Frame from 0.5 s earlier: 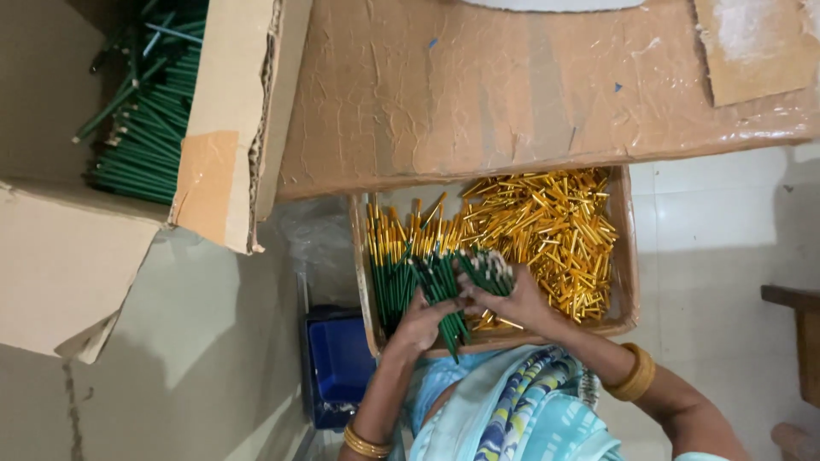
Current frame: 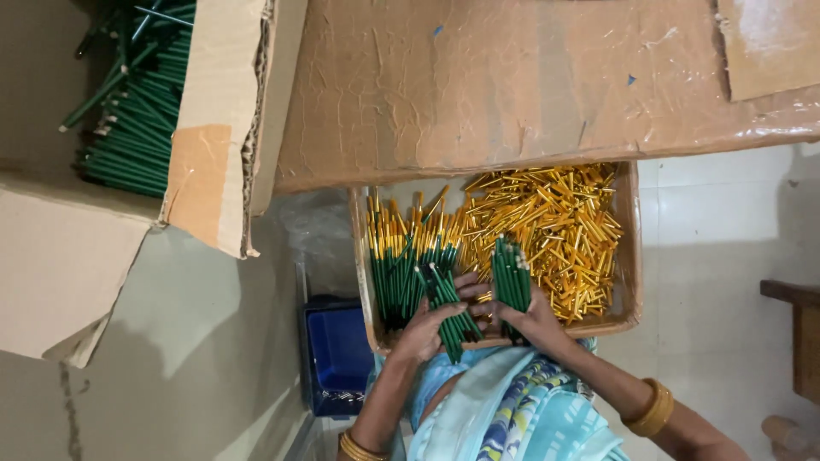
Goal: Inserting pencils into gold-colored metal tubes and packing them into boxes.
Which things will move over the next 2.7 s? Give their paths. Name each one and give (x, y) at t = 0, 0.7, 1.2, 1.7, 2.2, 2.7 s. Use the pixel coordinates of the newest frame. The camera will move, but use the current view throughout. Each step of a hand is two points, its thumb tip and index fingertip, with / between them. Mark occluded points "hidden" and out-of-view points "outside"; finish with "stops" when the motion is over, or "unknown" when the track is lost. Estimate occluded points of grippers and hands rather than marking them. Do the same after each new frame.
bundle of green pencils: (511, 284) (477, 334) (509, 274) (511, 294) (485, 345) (496, 270)
bundle of green pencils: (447, 311) (446, 295) (453, 304) (462, 311) (457, 309) (467, 289)
left hand: (464, 305)/(473, 275) (462, 303)/(479, 277) (473, 303)/(475, 264) (461, 307)/(482, 284) (465, 330)/(485, 290) (475, 303)/(488, 259)
right hand: (494, 305)/(500, 290) (492, 340)/(471, 311) (482, 295)/(477, 274) (495, 316)/(489, 294) (499, 334)/(474, 319) (478, 288)/(485, 268)

